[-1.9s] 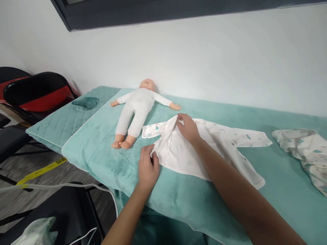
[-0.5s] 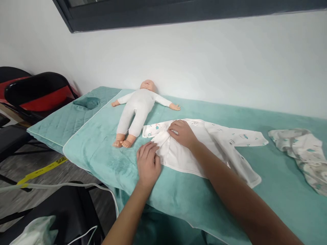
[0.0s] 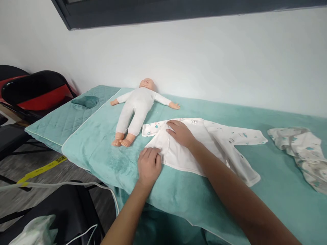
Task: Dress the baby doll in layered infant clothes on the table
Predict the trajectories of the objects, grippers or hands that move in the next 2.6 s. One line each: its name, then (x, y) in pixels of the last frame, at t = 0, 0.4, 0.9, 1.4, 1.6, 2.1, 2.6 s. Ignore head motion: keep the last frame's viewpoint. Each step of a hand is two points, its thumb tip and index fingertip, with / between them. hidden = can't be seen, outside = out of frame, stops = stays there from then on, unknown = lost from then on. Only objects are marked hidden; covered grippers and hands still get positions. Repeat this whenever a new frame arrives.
left hand: (156, 154)/(161, 154) (161, 157)/(168, 152) (159, 156)/(166, 153) (158, 156)/(164, 157) (155, 158)/(161, 160) stops
right hand: (168, 130)/(165, 125) (168, 130)/(168, 121) (185, 127)/(186, 117) (189, 134)/(189, 125) (177, 141)/(179, 130) (163, 169)/(163, 148) (174, 135)/(181, 126)

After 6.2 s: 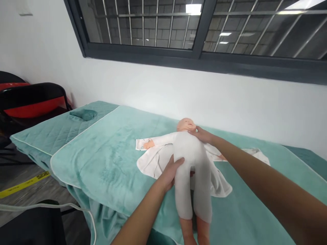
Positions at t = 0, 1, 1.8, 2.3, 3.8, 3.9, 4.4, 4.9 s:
baby doll: (191, 157) (193, 153) (196, 155) (195, 154) (191, 156) (186, 157) (183, 157) (191, 163)
white printed baby shirt: (165, 157) (170, 158) (170, 162) (168, 162) (169, 162) (166, 160) (166, 154) (197, 154)
left hand: (184, 158)/(183, 152) (159, 144)/(158, 143) (160, 144)/(161, 145) (170, 151)/(171, 150) (172, 133)/(173, 135) (172, 132)/(174, 134) (167, 143)/(164, 150) (204, 145)/(205, 149)
right hand: (187, 131)/(191, 128) (166, 135)/(165, 132) (165, 140)/(170, 140) (167, 140)/(169, 140) (197, 149)/(197, 144) (192, 151)/(192, 148) stops

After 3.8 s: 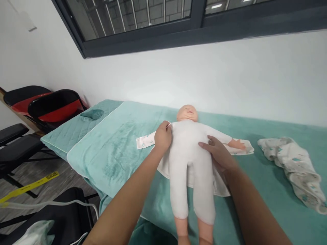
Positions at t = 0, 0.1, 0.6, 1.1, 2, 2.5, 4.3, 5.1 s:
baby doll: (190, 151) (184, 153) (181, 152) (183, 160) (176, 156) (169, 152) (180, 161) (183, 146)
white printed baby shirt: (166, 158) (163, 157) (161, 150) (186, 153) (204, 166) (199, 164) (184, 149) (184, 136)
left hand: (170, 126)/(172, 129) (170, 125)/(172, 127) (164, 138)/(161, 145) (199, 140)/(202, 145) (205, 136)/(210, 132) (190, 129)/(197, 131) (177, 156)/(172, 144) (171, 147)/(167, 140)
right hand: (198, 142)/(201, 137) (193, 146)/(195, 141) (192, 144)/(193, 141) (193, 145)/(193, 143) (194, 152)/(189, 141) (211, 144)/(214, 146) (197, 166)/(194, 155) (298, 190)/(307, 186)

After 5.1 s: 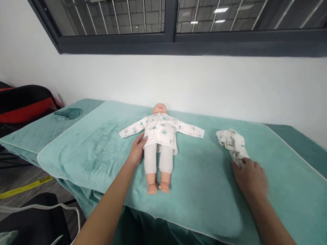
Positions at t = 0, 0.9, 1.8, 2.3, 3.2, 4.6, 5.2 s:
baby doll: (159, 137) (150, 139) stops
white printed baby pants: (234, 145) (146, 162) (136, 160) (140, 152) (141, 148) (133, 169) (142, 166)
left hand: (148, 138)/(147, 134) (145, 158)/(145, 145) (112, 138)/(119, 134) (127, 142)/(129, 139) (136, 122)/(141, 123) (131, 168)/(141, 156) (144, 161)/(153, 151)
right hand: (235, 162)/(241, 159) (124, 131)/(128, 133) (133, 141)/(140, 142) (143, 127)/(153, 133) (138, 140)/(146, 134) (131, 137)/(135, 135) (153, 140)/(145, 142)

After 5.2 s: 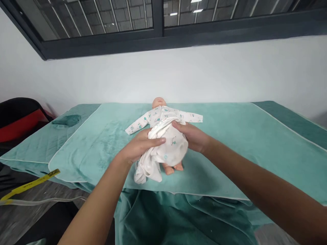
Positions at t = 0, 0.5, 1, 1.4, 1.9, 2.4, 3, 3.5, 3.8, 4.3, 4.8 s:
baby doll: (163, 122) (163, 122) (168, 129) (167, 128) (164, 125) stops
white printed baby pants: (163, 146) (175, 175) (174, 167) (174, 160) (172, 156) (171, 155) (169, 154) (166, 152) (164, 145) (166, 149) (162, 150)
left hand: (166, 141)/(168, 134) (180, 161)/(178, 163) (184, 151)/(184, 150) (184, 144)/(183, 142) (174, 143)/(174, 141) (173, 140)/(170, 140) (174, 141)/(171, 140) (167, 140)/(164, 141) (164, 125)/(161, 128) (164, 148)/(165, 142) (164, 136)/(164, 134)
right hand: (170, 122)/(160, 127) (183, 166)/(179, 161) (186, 154)/(182, 148) (187, 148)/(184, 147) (186, 149)/(181, 143) (185, 140)/(184, 136) (181, 137)/(178, 132) (177, 133)/(179, 134) (164, 131)/(171, 137) (173, 128)/(175, 130) (165, 134)/(163, 135)

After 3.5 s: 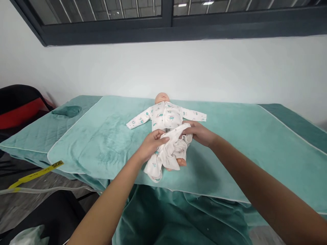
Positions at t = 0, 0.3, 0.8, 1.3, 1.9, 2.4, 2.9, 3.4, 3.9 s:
white printed baby pants: (169, 150) (166, 143) (168, 147) (164, 147) (165, 147) (163, 146) (164, 146) (161, 150) (159, 151)
left hand: (170, 138)/(166, 138) (168, 122)/(164, 125) (166, 146)/(167, 139) (167, 134)/(166, 131) (169, 137)/(170, 133) (165, 128)/(164, 128) (162, 131)/(161, 129) (162, 134)/(161, 133) (160, 135)/(158, 132)
right hand: (181, 131)/(183, 132) (167, 128)/(175, 134) (177, 125)/(178, 128) (169, 131)/(166, 132) (172, 131)/(172, 128) (166, 134)/(166, 133) (169, 133)/(165, 131) (161, 142)/(159, 135) (159, 146)/(158, 139)

